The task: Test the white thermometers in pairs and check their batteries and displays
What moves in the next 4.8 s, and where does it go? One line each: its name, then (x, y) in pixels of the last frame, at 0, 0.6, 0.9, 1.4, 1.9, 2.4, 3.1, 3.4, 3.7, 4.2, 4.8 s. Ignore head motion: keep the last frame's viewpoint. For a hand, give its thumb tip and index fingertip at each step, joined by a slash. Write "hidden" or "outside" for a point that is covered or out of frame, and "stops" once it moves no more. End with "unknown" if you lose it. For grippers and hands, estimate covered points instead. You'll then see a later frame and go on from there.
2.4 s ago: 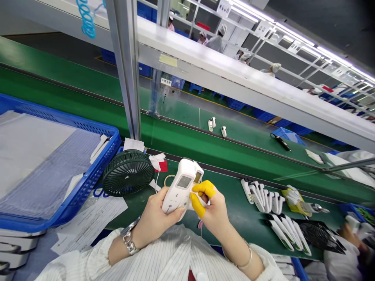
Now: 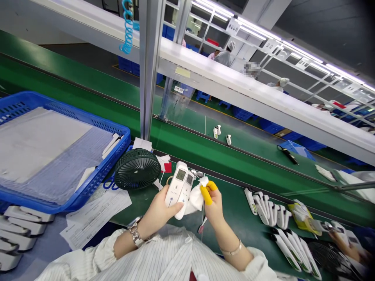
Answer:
white infrared thermometer: (176, 185) (176, 195) (181, 192) (178, 202) (185, 195) (183, 192) (196, 207) (201, 210) (226, 226) (282, 264) (305, 275)
white infrared thermometer: (185, 194) (185, 210) (191, 208) (187, 216) (192, 210) (193, 208) (207, 224) (211, 222) (237, 233) (294, 279) outside
white cleaning cloth: (197, 196) (186, 181) (196, 179) (181, 183) (193, 174) (212, 201) (180, 199) stops
left hand: (182, 203)/(179, 189) (184, 212)/(182, 196) (186, 216)/(185, 196) (187, 216)/(188, 197) (186, 221)/(187, 200) (188, 216)/(186, 194) (200, 230)/(200, 210) (202, 226)/(201, 205) (227, 252)/(220, 214) outside/(269, 243) outside/(294, 257)
right hand: (200, 187)/(198, 184) (187, 190)/(187, 184) (198, 179)/(197, 177) (184, 188)/(181, 183) (199, 175)/(197, 172) (214, 190)/(212, 188) (214, 218)/(204, 205) (216, 217)/(211, 205) (235, 231)/(228, 219) (310, 274)/(284, 261) (315, 277)/(294, 263)

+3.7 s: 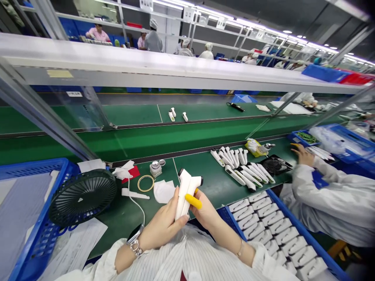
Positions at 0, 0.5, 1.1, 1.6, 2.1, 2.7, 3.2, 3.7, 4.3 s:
white infrared thermometer: (183, 195) (229, 196) (248, 193) (235, 180) (239, 181) (241, 182) (239, 181) (240, 182) (245, 185)
white infrared thermometer: (190, 196) (238, 201) (254, 199) (242, 184) (245, 184) (248, 186) (246, 184) (247, 185) (251, 188)
white cleaning cloth: (164, 191) (164, 191) (164, 191) (163, 193) (199, 178) (221, 190) (225, 200) (222, 201) (224, 207)
left hand: (186, 216)/(178, 188) (234, 206)/(220, 186) (262, 208)/(241, 184) (181, 191)/(177, 187) (215, 176)/(212, 178) (238, 180)/(240, 178) (246, 186)/(258, 190) (244, 185)/(233, 175) (253, 195)/(238, 181)
right hand: (185, 196)/(184, 189) (244, 191)/(232, 192) (253, 189)/(243, 188) (240, 173)/(233, 174) (241, 173)/(234, 173) (244, 175)/(237, 174) (242, 175)/(237, 175) (240, 180)/(237, 174) (247, 181)/(242, 178)

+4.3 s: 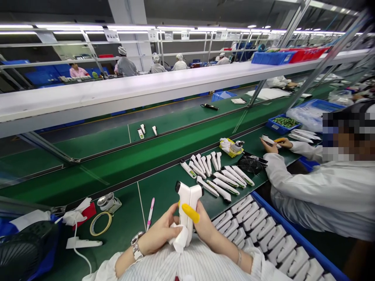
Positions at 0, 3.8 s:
white infrared thermometer: (191, 214) (201, 208)
right hand: (182, 206)/(185, 200) (186, 212)/(192, 197)

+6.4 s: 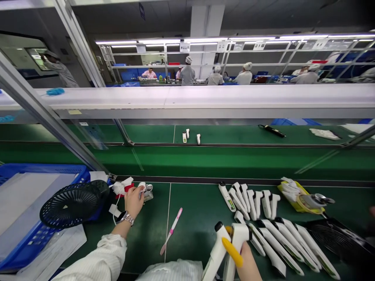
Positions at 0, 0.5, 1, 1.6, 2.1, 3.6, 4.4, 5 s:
white infrared thermometer: (216, 254) (221, 253) (230, 258) (228, 254) (233, 258) (240, 260) (246, 264) (229, 250)
white infrared thermometer: (233, 252) (238, 247) (246, 255) (249, 255) (254, 261) (264, 268) (272, 273) (257, 274)
white cleaning cloth: (141, 187) (184, 192) (219, 254) (217, 265) (219, 270) (213, 268) (182, 213) (181, 215)
left hand: (144, 192)/(144, 188) (183, 203)/(181, 197) (225, 263)/(233, 261) (231, 275)/(228, 245) outside/(234, 249) outside/(225, 247) (195, 218)/(195, 204) (234, 268)/(240, 253)
right hand: (227, 239)/(228, 234) (226, 233)/(228, 225) (236, 238)/(238, 230) (236, 240)/(240, 231) (240, 245)/(245, 234) (258, 249)/(261, 238) (268, 251)/(269, 240) (269, 262)/(256, 244)

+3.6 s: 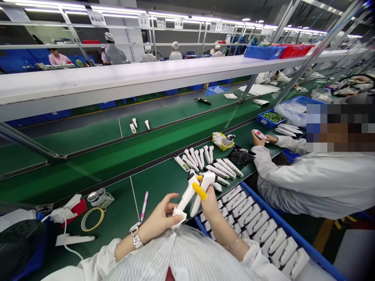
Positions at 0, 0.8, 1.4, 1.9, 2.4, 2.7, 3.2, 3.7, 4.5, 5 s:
white infrared thermometer: (186, 198) (190, 198) (175, 196) (180, 200) (192, 205) (191, 203) (189, 201) (190, 202) (191, 201) (197, 202)
white infrared thermometer: (200, 193) (204, 192) (193, 199) (200, 202) (206, 213) (207, 212) (201, 208) (199, 207) (200, 205) (204, 208)
white cleaning cloth: (179, 217) (147, 195) stops
left hand: (183, 217)/(178, 197) (151, 191)/(150, 181) (178, 205)/(184, 194) (183, 206)/(189, 197) (203, 220)/(198, 201) (203, 220)/(198, 201) (197, 215)/(197, 199) (194, 213)/(196, 199) (197, 224)/(190, 191) (196, 207)/(202, 207)
right hand: (194, 184)/(197, 177) (199, 182)/(201, 175) (196, 187)/(193, 182) (207, 186)/(194, 183) (213, 196)/(203, 197) (212, 196)/(203, 196) (213, 196)/(201, 192) (199, 200)/(198, 193) (205, 199)/(199, 191) (212, 194)/(199, 183)

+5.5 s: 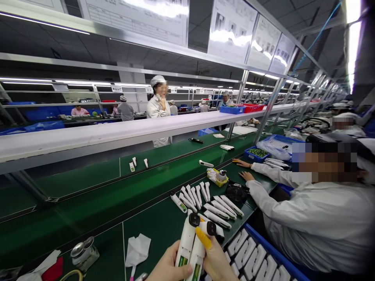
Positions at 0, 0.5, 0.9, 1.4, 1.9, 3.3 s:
white infrared thermometer: (186, 245) (183, 246) (184, 248) (185, 237) (182, 238) (184, 248)
white infrared thermometer: (198, 253) (197, 250) (198, 252) (197, 250) (193, 243) (201, 278)
left hand: (194, 265)/(196, 242) (195, 268)/(195, 247) (192, 268)/(195, 250) (187, 254)/(192, 238) (182, 242)/(186, 229) (182, 272)/(203, 258)
right hand: (200, 229)/(194, 220) (200, 227)/(192, 227) (201, 228)/(192, 224) (200, 229)/(195, 217) (198, 231)/(194, 213) (188, 247)/(184, 251)

